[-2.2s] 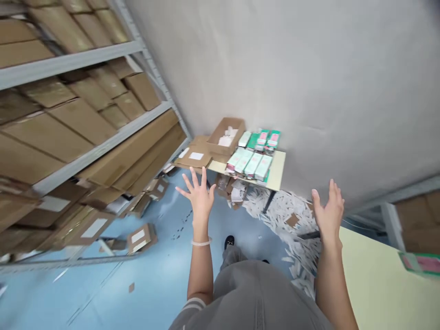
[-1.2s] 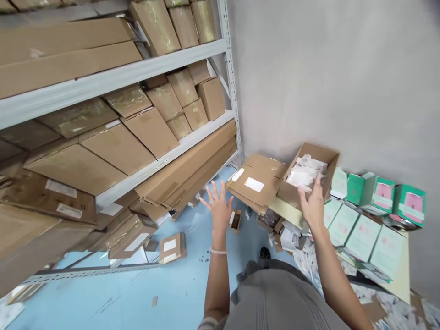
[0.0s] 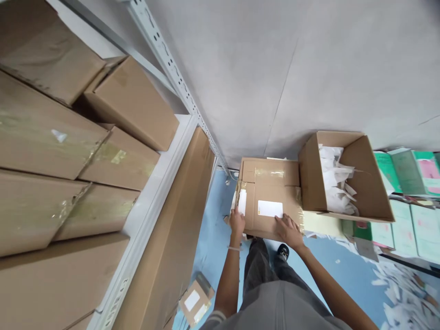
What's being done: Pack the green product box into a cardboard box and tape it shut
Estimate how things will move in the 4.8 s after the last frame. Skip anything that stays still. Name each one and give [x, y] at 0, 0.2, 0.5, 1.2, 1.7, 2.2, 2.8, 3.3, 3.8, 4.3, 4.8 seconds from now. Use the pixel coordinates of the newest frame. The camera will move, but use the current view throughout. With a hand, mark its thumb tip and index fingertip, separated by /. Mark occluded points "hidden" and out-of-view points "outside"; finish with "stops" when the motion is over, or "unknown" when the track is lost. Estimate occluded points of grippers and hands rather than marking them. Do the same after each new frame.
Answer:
brown cardboard box with white labels: [269, 197] [269, 198] [270, 199] [287, 192] [397, 220] outside outside hidden outside hidden outside
left hand: [240, 215]/[238, 206] [241, 211]/[240, 208] [246, 211]/[246, 210] [231, 189]/[233, 183] [262, 191]/[259, 181] [392, 234]/[378, 219] outside outside outside outside outside
right hand: [281, 231]/[276, 218] [280, 232]/[276, 217] [278, 238]/[276, 217] [305, 225]/[301, 208] outside outside unknown

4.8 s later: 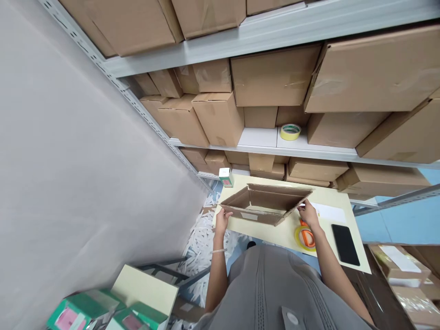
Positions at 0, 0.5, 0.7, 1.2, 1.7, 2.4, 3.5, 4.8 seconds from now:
brown cardboard box with white labels: [265, 204] [268, 201] [267, 201] [267, 199] [267, 198] [270, 195] stops
left hand: [233, 211]/[229, 215] [242, 212]/[239, 205] [236, 215]/[233, 205] [240, 189]/[234, 181] [242, 193]/[240, 187] unknown
right hand: [300, 209]/[298, 203] [294, 200]/[289, 195] [300, 206]/[298, 201] [290, 198]/[300, 190] [297, 202]/[295, 195] [293, 199]/[289, 201] [301, 200]/[293, 193] [297, 200]/[295, 190]

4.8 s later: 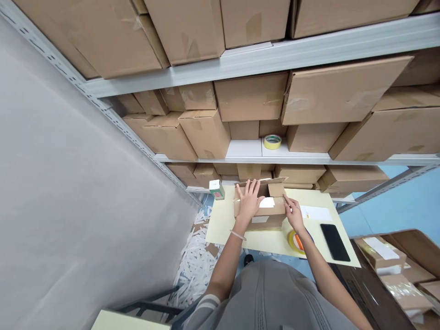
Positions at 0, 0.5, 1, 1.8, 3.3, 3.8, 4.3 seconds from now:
blue and orange tape dispenser: [297, 240] [297, 240] [300, 235] [298, 235] [310, 236] [306, 239] [297, 189]
left hand: [264, 197]/[261, 182] [263, 216]/[262, 201] stops
right hand: [286, 204]/[283, 195] [295, 209]/[294, 202] [296, 243]/[295, 240] [299, 236]/[304, 234] [308, 234]/[314, 242] [309, 235]/[309, 232] [310, 179]/[313, 194]

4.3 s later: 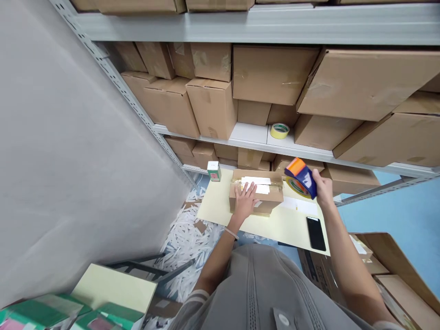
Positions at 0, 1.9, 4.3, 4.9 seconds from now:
brown cardboard box with white labels: [256, 191] [263, 198] [264, 196] [275, 205]
blue and orange tape dispenser: [300, 178] [272, 181] [271, 183] [289, 189]
right hand: [312, 172]/[311, 187] [271, 171]/[284, 182] [267, 175]/[278, 184] [282, 181]/[294, 189]

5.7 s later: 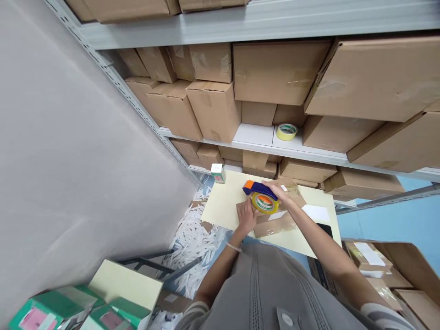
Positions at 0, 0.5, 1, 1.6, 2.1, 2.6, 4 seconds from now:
brown cardboard box with white labels: [275, 211] [252, 206] [256, 205] [257, 204] [257, 204] [256, 204] [256, 200]
blue and orange tape dispenser: [262, 197] [240, 198] [256, 196] [316, 193] [296, 199] [288, 225] [302, 235]
left hand: [256, 212]/[249, 199] [231, 199]/[234, 192] [236, 193]/[234, 185] [237, 194]/[235, 184] [237, 193]/[235, 183] [237, 193]/[234, 183] [253, 191]/[251, 179]
right hand: [262, 181]/[261, 189] [244, 183]/[250, 196] [256, 185]/[266, 196] [308, 183]/[317, 191] [290, 189]/[299, 196] [284, 212]/[290, 218] [256, 192]/[259, 182]

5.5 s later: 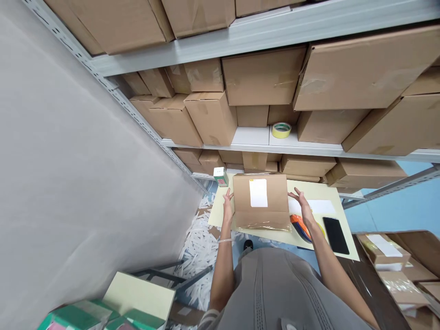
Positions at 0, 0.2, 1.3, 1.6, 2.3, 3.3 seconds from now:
brown cardboard box with white labels: [261, 201] [262, 199] [259, 204] [258, 204] [259, 211] [255, 211]
right hand: [302, 194]/[292, 189] [313, 191]/[298, 184] [287, 198]/[282, 199] unknown

